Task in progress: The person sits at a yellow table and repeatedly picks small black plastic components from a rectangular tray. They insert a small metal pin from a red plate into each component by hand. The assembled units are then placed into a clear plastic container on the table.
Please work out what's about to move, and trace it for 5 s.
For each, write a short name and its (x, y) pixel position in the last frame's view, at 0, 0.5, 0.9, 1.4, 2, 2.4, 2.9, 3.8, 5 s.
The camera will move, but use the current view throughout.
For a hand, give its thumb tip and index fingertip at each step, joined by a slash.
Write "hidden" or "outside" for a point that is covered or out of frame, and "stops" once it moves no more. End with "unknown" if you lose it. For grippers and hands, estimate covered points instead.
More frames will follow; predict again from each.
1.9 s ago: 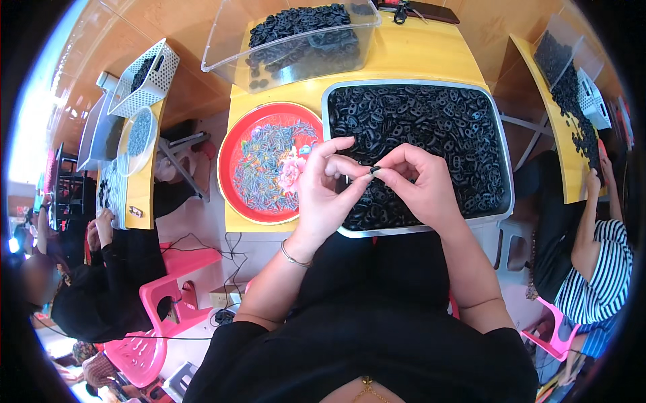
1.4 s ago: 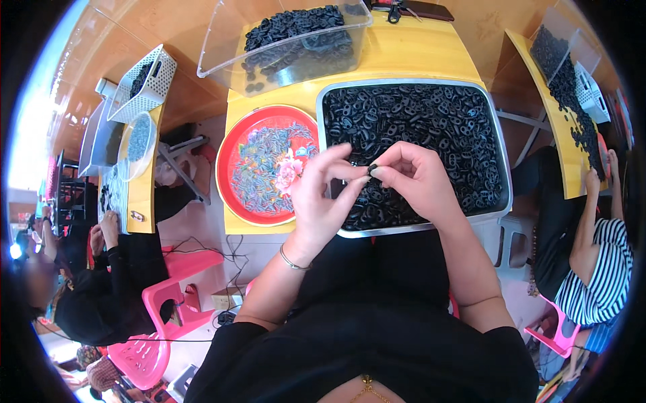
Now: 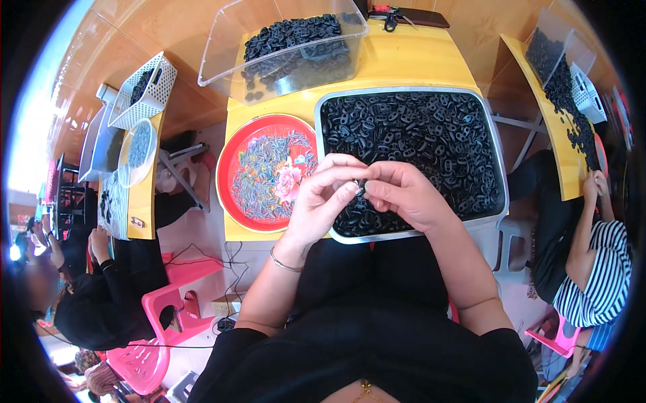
small black plastic component: (361, 186) (359, 170) (361, 175) (365, 170) (365, 174) (388, 154) (366, 169) (365, 167) (365, 173)
left hand: (355, 184)/(365, 171) (346, 175)/(350, 164) (352, 179)/(355, 168) (354, 179)/(356, 169) (356, 180)/(356, 168) (355, 197)/(358, 184) (350, 180)/(347, 164) (351, 180)/(351, 161) (354, 186)/(350, 167)
right hand: (368, 185)/(362, 186) (369, 176)/(367, 163) (371, 177)/(374, 171) (379, 170)/(373, 162) (374, 168)/(371, 164) (396, 148)/(390, 143) (373, 175)/(362, 158) (375, 175)/(368, 159) (371, 181)/(371, 169)

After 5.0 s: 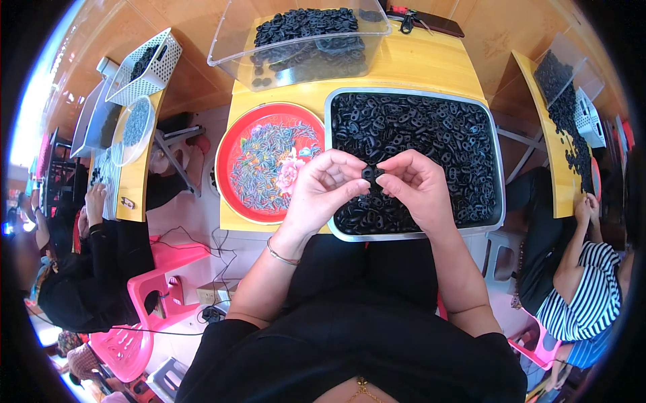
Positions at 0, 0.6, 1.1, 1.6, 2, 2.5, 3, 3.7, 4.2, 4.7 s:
small black plastic component: (376, 173) (374, 175) (374, 176) (373, 190) (371, 188) (371, 189) (378, 187) hidden hidden hidden
small black plastic component: (368, 174) (370, 177) (370, 181) (371, 191) (369, 189) (369, 190) (377, 188) hidden hidden hidden
left hand: (363, 185)/(361, 166) (361, 186)/(362, 171) (361, 184)/(365, 169) (363, 189)/(358, 173) (362, 186)/(355, 166) (359, 185)/(352, 165) (366, 184)/(360, 164) (293, 133)/(293, 128) (279, 174)/(283, 167) (278, 167)/(278, 163)
right hand: (380, 181)/(381, 169) (379, 184)/(381, 175) (375, 189)/(376, 162) (369, 205)/(366, 180) (369, 204)/(366, 177) (366, 201)/(367, 180) (372, 200)/(372, 177) (403, 168)/(396, 153) (389, 191)/(380, 184) (394, 191)/(384, 184)

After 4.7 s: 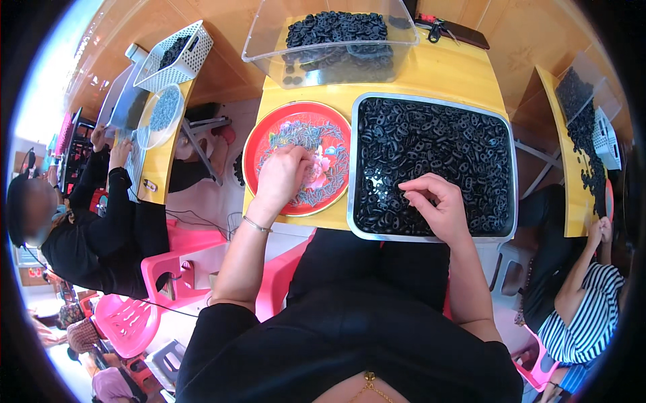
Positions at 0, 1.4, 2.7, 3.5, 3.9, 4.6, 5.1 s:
small black plastic component: hidden hidden (382, 174) (383, 171) (385, 172) (420, 166) (417, 169)
small metal pin: hidden hidden (379, 178) (383, 177) (386, 178) (414, 167) (413, 170)
left hand: (305, 163)/(305, 159) (357, 151)/(361, 154) (373, 177)/(376, 175) (375, 174)/(377, 176) (381, 181)/(381, 180) (393, 190)/(397, 178) (395, 191)/(397, 178)
right hand: (412, 194)/(404, 187) (387, 189)/(384, 187) (389, 181)/(387, 170) (393, 180)/(391, 169) (395, 182)/(392, 173) (421, 173)/(419, 160) (418, 176)/(416, 165)

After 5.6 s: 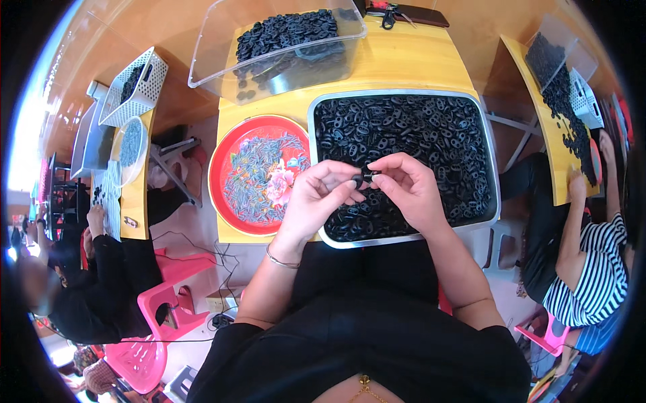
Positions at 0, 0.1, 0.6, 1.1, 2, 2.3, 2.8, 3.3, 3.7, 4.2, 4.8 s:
small black plastic component: (368, 174) (364, 174) (355, 173) (351, 174) (350, 178) (351, 178) (352, 180) (347, 185) (354, 199) (349, 183) (352, 183)
small black plastic component: (357, 180) (353, 179) (345, 178) (342, 175) (346, 177) (347, 177) (349, 181) (345, 188) (353, 200) (347, 183) (350, 183)
left hand: (351, 184)/(357, 172) (347, 182)/(352, 167) (337, 181)/(341, 167) (332, 180)/(333, 163) (339, 184)/(340, 167) unknown
right hand: (377, 179)/(373, 168) (373, 179)/(368, 167) (364, 177)/(359, 164) (360, 180)/(357, 169) (359, 182)/(359, 173) (359, 182)/(360, 174) (358, 185)/(360, 178) (352, 203)/(346, 172) (353, 215)/(348, 191) (357, 192)/(358, 177) (362, 191)/(365, 185)

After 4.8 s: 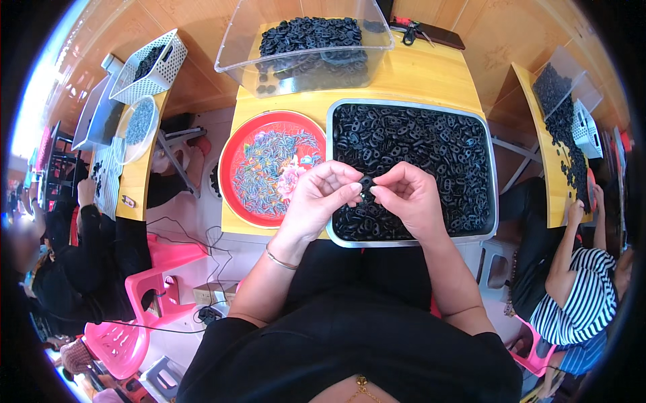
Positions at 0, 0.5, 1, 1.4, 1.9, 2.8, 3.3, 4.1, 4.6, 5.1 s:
small black plastic component: (367, 183) (366, 184) (365, 190) (369, 197) (367, 201) (368, 197) (368, 198) (370, 201) (370, 200) hidden
small black plastic component: (365, 183) (364, 184) (363, 191) (368, 198) (366, 202) (367, 197) (367, 199) (369, 202) (369, 201) hidden
left hand: (356, 186)/(356, 176) (355, 186)/(355, 178) (353, 187)/(355, 175) (359, 194)/(358, 171) (358, 198)/(356, 178) (359, 194)/(355, 173) (359, 195)/(356, 175) (362, 196)/(358, 177) (360, 196)/(358, 178) (303, 22)/(305, 19)
right hand: (375, 192)/(380, 186) (375, 191)/(378, 184) (369, 205)/(364, 177) (366, 213)/(362, 187) (363, 212)/(363, 194) (366, 209)/(363, 186) (366, 209)/(367, 191) (369, 213)/(366, 192) (370, 213)/(366, 190) (393, 191)/(389, 178)

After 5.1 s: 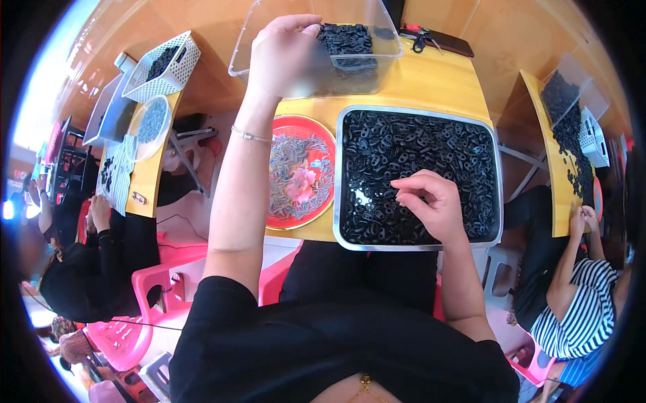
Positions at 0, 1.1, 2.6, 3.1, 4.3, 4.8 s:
left hand: (315, 30)/(318, 27) (309, 155)/(312, 148) (345, 169)/(343, 160) (356, 183)/(357, 170) (366, 193)/(363, 164) (367, 183)/(370, 186)
right hand: (400, 196)/(397, 183) (396, 197)/(393, 186) (374, 194)/(371, 191) (377, 184)/(379, 179) (380, 192)/(379, 182) (384, 187)/(383, 178)

